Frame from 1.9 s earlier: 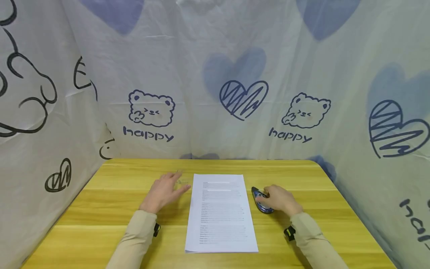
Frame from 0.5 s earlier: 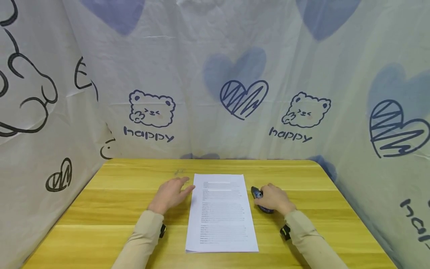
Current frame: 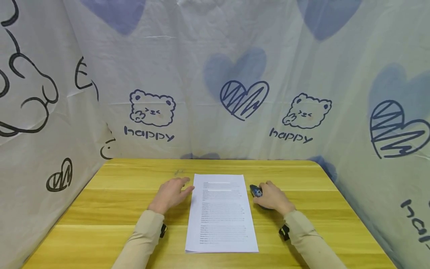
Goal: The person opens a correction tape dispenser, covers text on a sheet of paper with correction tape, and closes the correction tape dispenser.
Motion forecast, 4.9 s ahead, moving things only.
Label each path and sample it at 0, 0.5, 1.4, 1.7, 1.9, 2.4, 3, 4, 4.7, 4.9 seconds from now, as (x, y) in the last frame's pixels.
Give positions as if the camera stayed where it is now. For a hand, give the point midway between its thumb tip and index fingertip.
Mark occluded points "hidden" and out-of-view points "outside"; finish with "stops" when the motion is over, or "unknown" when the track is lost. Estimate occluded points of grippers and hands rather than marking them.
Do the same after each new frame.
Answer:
blue correction tape dispenser: (259, 194) (253, 191) (239, 187) (234, 187) (232, 187) (229, 187) (226, 187) (226, 193) stops
small dark correction tape cap: (253, 188) (245, 187) (229, 183) (224, 184) (222, 184) (217, 186) (213, 187) (212, 193) stops
left hand: (192, 181) (195, 183) (205, 185) (209, 184) (212, 184) (216, 183) (218, 186) (217, 192) stops
right hand: (253, 189) (246, 189) (234, 184) (229, 184) (227, 185) (224, 187) (220, 187) (219, 193) stops

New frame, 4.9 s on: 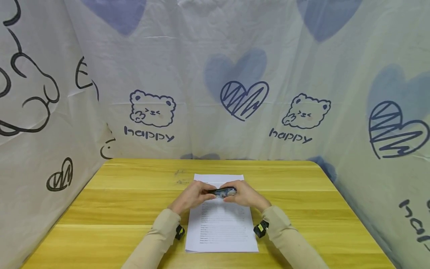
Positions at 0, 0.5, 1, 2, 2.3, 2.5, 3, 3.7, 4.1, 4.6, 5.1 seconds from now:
small dark correction tape cap: (211, 192) (208, 192) (204, 191) (197, 192) (195, 193) (195, 195) (194, 196) (195, 200) stops
left hand: (216, 191) (213, 191) (209, 189) (200, 191) (199, 192) (198, 194) (199, 196) (200, 200) stops

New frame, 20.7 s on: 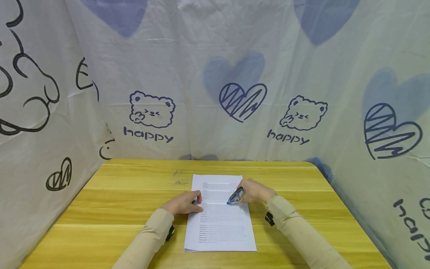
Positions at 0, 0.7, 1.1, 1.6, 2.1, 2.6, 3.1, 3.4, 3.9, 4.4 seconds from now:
blue correction tape dispenser: (236, 197) (238, 197) (239, 196) (239, 196) (239, 197) (240, 196) (240, 197) (241, 197) (242, 196) (244, 194)
left hand: (201, 203) (201, 203) (201, 203) (201, 203) (201, 203) (201, 203) (201, 203) (201, 203) (200, 202) (198, 194)

